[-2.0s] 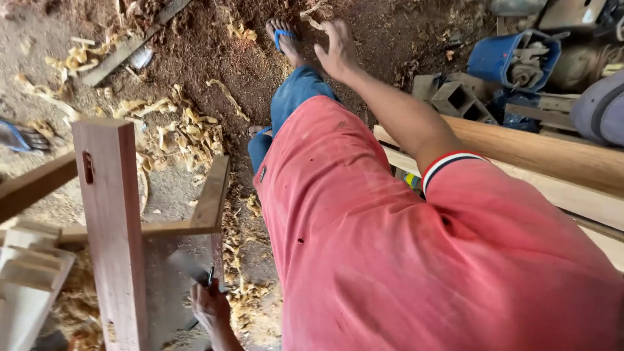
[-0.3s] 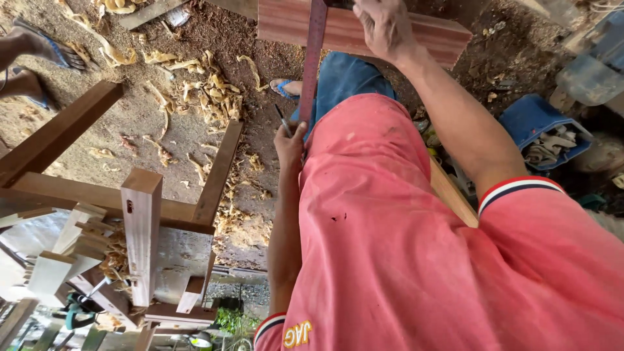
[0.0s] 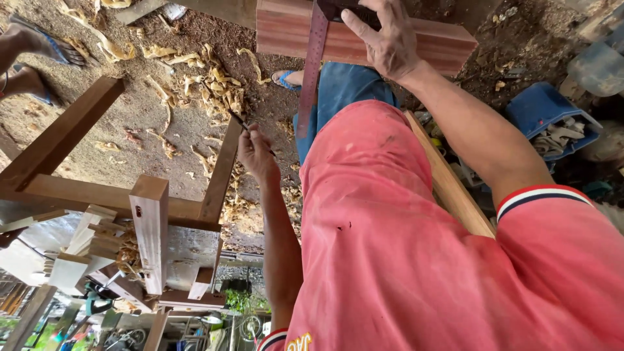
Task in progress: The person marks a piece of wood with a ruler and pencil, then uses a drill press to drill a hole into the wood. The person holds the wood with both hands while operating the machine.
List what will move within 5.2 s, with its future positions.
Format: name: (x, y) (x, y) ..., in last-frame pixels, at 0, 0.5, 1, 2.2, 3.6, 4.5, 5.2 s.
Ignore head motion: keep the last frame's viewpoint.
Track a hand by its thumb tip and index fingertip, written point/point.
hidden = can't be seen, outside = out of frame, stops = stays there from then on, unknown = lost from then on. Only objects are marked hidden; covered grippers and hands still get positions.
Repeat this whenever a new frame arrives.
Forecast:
metal try square with black handle: (315, 49) (313, 49) (313, 50) (309, 55) (307, 85) hidden (273, 35)
marking pen: (246, 129) (279, 79) (284, 67) (289, 96) (284, 196) (231, 163) (234, 89)
left hand: (253, 133)/(258, 127) (277, 86)/(280, 79) (282, 76)/(283, 68) (290, 103)/(291, 95) (289, 189)/(292, 186) (218, 183)/(235, 154) (230, 101)/(235, 89)
right hand: (365, 17)/(343, 12) (358, 22)/(340, 12) (363, 24)/(341, 12) (362, 23)/(336, 14) (351, 43)/(334, 27) unknown

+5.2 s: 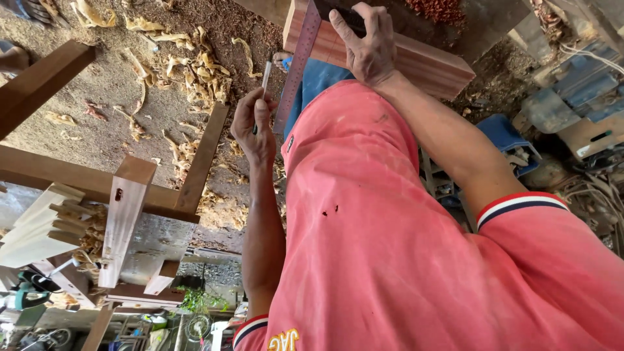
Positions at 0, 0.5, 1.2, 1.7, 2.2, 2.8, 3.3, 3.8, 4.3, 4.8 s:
metal try square with black handle: (304, 47) (302, 46) (298, 42) (298, 43) (298, 36) (298, 34) (293, 60) (292, 79) (307, 147) (413, 92)
marking pen: (263, 92) (261, 71) (269, 58) (269, 58) (278, 59) (276, 58) (233, 104) (209, 171) (201, 197) (195, 145)
left hand: (258, 102)/(263, 91) (253, 84)/(259, 77) (265, 73)/(264, 65) (267, 69)/(268, 62) (278, 66)/(280, 58) (281, 51)/(283, 47) (243, 115)/(244, 103) (212, 166)/(214, 157) (211, 200)/(217, 183) (203, 139)/(221, 128)
right hand: (350, 24)/(331, 11) (347, 25)/(329, 15) (348, 26)/(326, 14) (352, 27)/(325, 15) (346, 27)/(323, 14) (344, 32)/(322, 15) (342, 31)/(327, 11) (383, 87)/(383, 70) (345, 167)/(352, 157) (398, 90)/(407, 87)

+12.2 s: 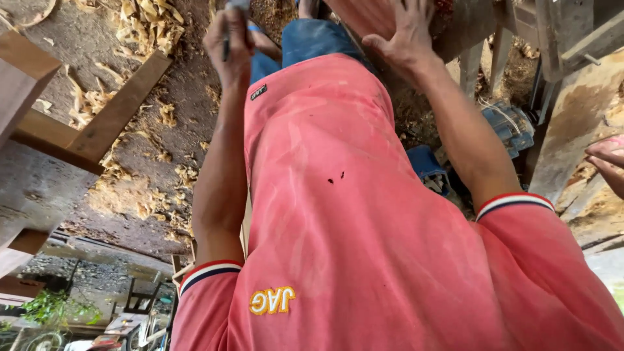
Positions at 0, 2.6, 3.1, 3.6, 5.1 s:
marking pen: (227, 41) hidden hidden hidden outside

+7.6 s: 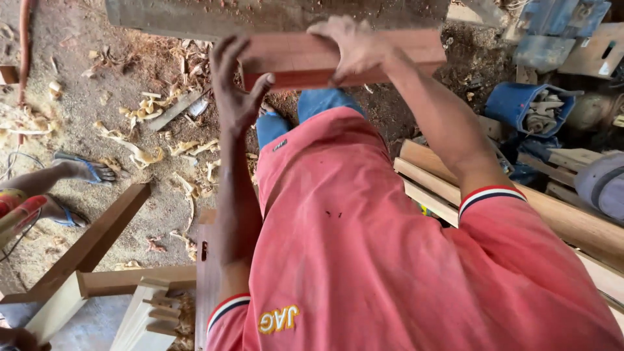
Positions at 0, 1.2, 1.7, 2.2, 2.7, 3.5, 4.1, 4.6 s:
reddish wooden block: (341, 59) (352, 10) (351, 12) (351, 12) (346, 10) (352, 15) stops
left hand: (273, 77)/(248, 38) outside outside outside outside outside stops
right hand: (330, 90)/(310, 28) (366, 22)/(359, 2) outside outside (359, 38)/outside (371, 23)/(379, 8) (361, 28)/(383, 11) (362, 30)/(384, 12)

